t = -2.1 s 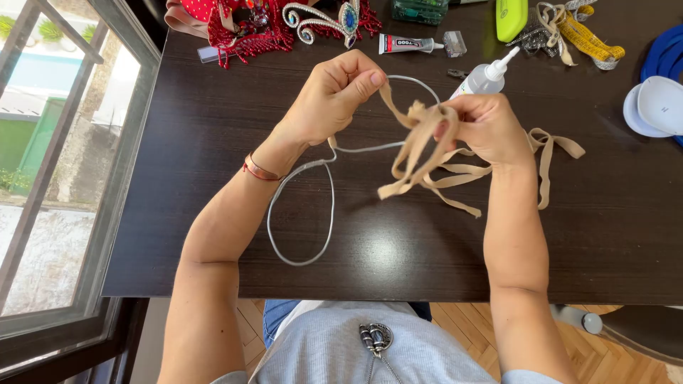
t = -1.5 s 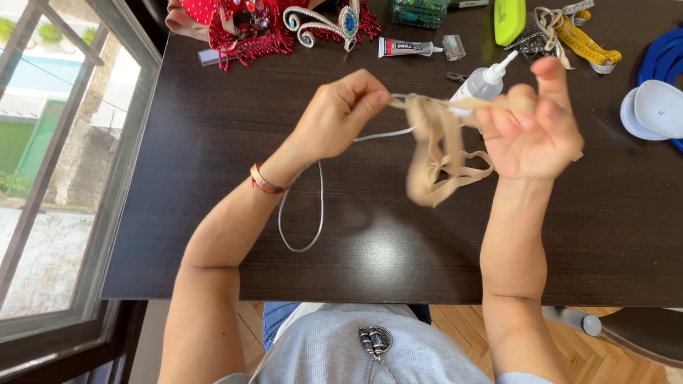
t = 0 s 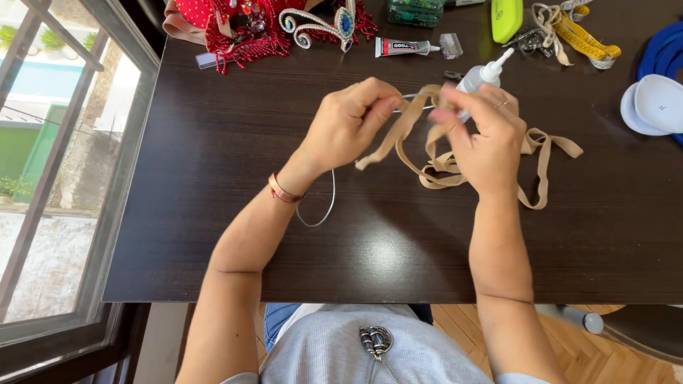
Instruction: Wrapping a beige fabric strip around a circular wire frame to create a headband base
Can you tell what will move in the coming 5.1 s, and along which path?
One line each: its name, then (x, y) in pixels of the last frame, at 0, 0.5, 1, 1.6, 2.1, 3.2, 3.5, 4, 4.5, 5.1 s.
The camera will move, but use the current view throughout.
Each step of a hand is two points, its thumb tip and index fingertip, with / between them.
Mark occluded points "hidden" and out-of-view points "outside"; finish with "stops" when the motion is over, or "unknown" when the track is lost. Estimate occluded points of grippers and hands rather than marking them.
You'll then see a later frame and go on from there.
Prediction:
double-loop silver wire frame: (332, 171) (310, 160) (300, 127) (353, 186) (282, 149) (357, 208) (364, 177) (347, 14) (307, 52) (323, 78)
beige fabric strip: (411, 123) (491, 158) (507, 183) (394, 196) (396, 142) (367, 201) (377, 186) (346, 147) (438, 90) (443, 197)
left hand: (394, 99)/(396, 101) (359, 77)/(363, 84) (329, 52)/(333, 64) (386, 88)/(385, 100) (241, 20)/(238, 33) (360, 61)/(377, 101) (359, 65)/(381, 96) (369, 77)/(349, 24) (425, 158)/(438, 112) (411, 138)/(412, 111)

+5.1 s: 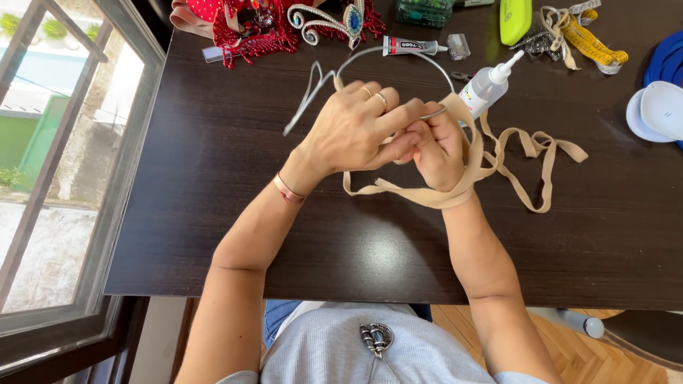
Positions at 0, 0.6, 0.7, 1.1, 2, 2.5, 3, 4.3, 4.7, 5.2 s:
double-loop silver wire frame: (331, 74) (329, 151) (335, 146) (357, 190) (361, 163) (353, 21) (326, 88) (356, 194) (388, 81) (336, 79)
beige fabric strip: (448, 196) (457, 169) (446, 181) (403, 187) (428, 189) (457, 157) (463, 160) (420, 176) (448, 155) (437, 115)
left hand: (419, 136)/(420, 109) (370, 73)/(374, 71) (367, 66)/(371, 67) (403, 97)/(399, 110) (359, 58)/(384, 97) (411, 127)/(429, 92) (419, 140)/(428, 117) (378, 58)/(384, 99) (328, 65)/(365, 79) (429, 149)/(419, 136)
right hand: (419, 122)/(410, 127) (448, 117)/(441, 97) (477, 90)/(467, 81) (419, 126)/(397, 86) (423, 103)/(416, 101) (411, 126)/(414, 117) (419, 130)/(407, 152) (413, 111)/(408, 92) (416, 106)/(412, 107) (432, 131)/(419, 152)

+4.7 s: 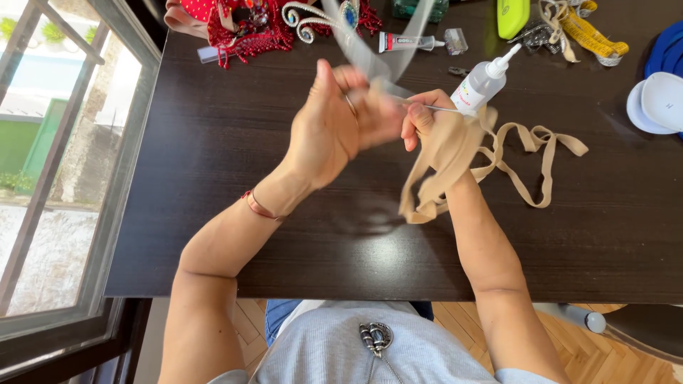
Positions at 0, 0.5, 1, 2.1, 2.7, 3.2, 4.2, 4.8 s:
double-loop silver wire frame: (384, 81) (330, 80) (330, 93) (366, 195) (363, 193) (356, 188) (330, 164) (364, 206)
beige fabric strip: (446, 155) (433, 115) (435, 143) (408, 206) (388, 200) (425, 156) (408, 190) (402, 176)
left hand: (322, 67)/(360, 80) (425, 150)/(415, 136) (410, 142)/(416, 142) (417, 93)/(415, 102) (402, 92)/(400, 100) (372, 62)/(370, 74) (334, 43)/(336, 51) (392, 70)/(397, 103)
right hand: (413, 106)/(409, 107) (429, 131)/(417, 153) (446, 170)/(449, 105) (433, 110)/(426, 84) (388, 157)/(389, 108) (527, 71)/(498, 86) (489, 150)/(490, 96) (411, 116)/(407, 83)

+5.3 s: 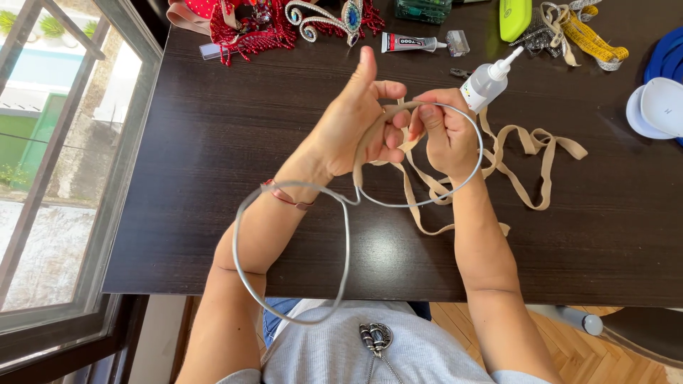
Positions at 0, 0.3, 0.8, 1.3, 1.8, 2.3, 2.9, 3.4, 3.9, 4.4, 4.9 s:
double-loop silver wire frame: (357, 196) (374, 67) (345, 76) (342, 141) (369, 191) (366, 198) (360, 173) (336, 13) (349, 6) (367, 84) (365, 181)
beige fabric strip: (408, 181) (406, 161) (409, 181) (411, 174) (412, 188) (403, 198) (411, 175) (381, 171) (458, 132) (460, 180) (401, 167)
left hand: (362, 48)/(402, 96) (303, 35)/(386, 72) (424, 136)/(438, 104) (408, 65)/(414, 64) (407, 76)/(405, 85) (413, 90)/(415, 94) (359, 52)/(390, 93) (439, 106)/(400, 61) (446, 181)/(457, 166) (423, 135)/(424, 123) (412, 68)/(409, 73)
right hand: (427, 106)/(419, 102) (432, 100)/(422, 97) (436, 123)/(419, 133) (466, 106)/(451, 101) (447, 105)/(409, 81) (410, 108)/(415, 73) (436, 95)/(427, 90) (406, 122)/(388, 125) (422, 110)/(407, 118) (433, 123)/(420, 122) (450, 86)/(444, 69)

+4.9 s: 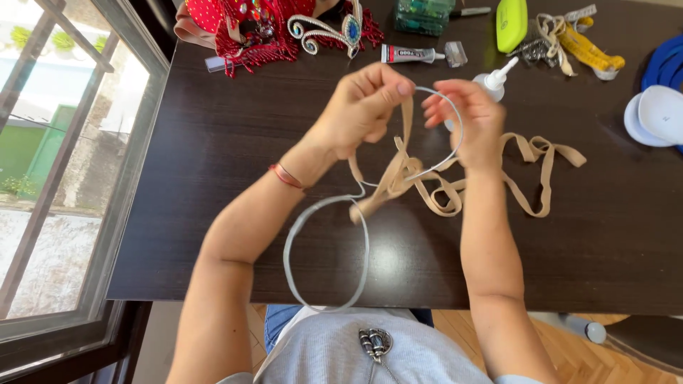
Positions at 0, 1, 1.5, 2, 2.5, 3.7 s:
double-loop silver wire frame: (362, 190) (399, 55) (369, 96) (339, 150) (365, 205) (334, 94)
beige fabric strip: (397, 176) (474, 136) (460, 151) (418, 125) (432, 182) (456, 140)
left hand: (406, 80)/(404, 86) (349, 70)/(380, 72) (432, 148)/(443, 127) (392, 55)/(390, 58) (420, 95)/(415, 107) (427, 156)/(419, 144)
right hand: (444, 97)/(438, 80) (419, 107)/(411, 109) (430, 141)/(425, 135) (470, 90)/(466, 93) (417, 112)/(409, 73) (428, 143)/(419, 151)

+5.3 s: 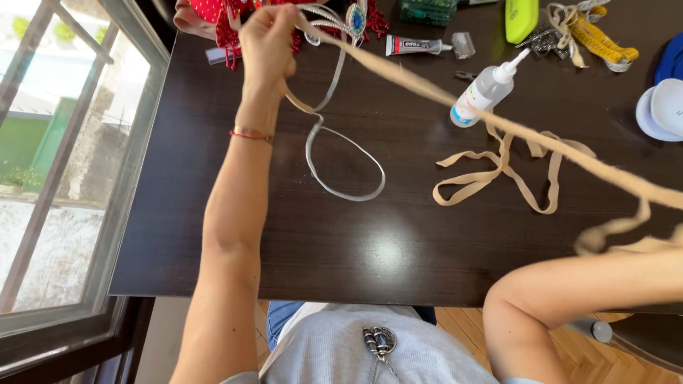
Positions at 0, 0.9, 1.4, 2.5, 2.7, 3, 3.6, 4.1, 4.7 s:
double-loop silver wire frame: (319, 117) (330, 176) (333, 181) (371, 168) (437, 12) (362, 13) (364, 133) (391, 209) (383, 203)
beige fabric strip: (534, 137) (425, 130) (403, 154) (418, 186) (412, 186) (417, 190) (416, 191) (417, 191) (439, 196)
left hand: (293, 1)/(290, 21) (296, 30)/(298, 33) (318, 38)/(320, 42) (356, 49)/(398, 89) (350, 77)/(380, 58) (448, 163)/(463, 116) (401, 38)/(408, 37) (422, 85)/(426, 96) (372, 61)/(392, 97)

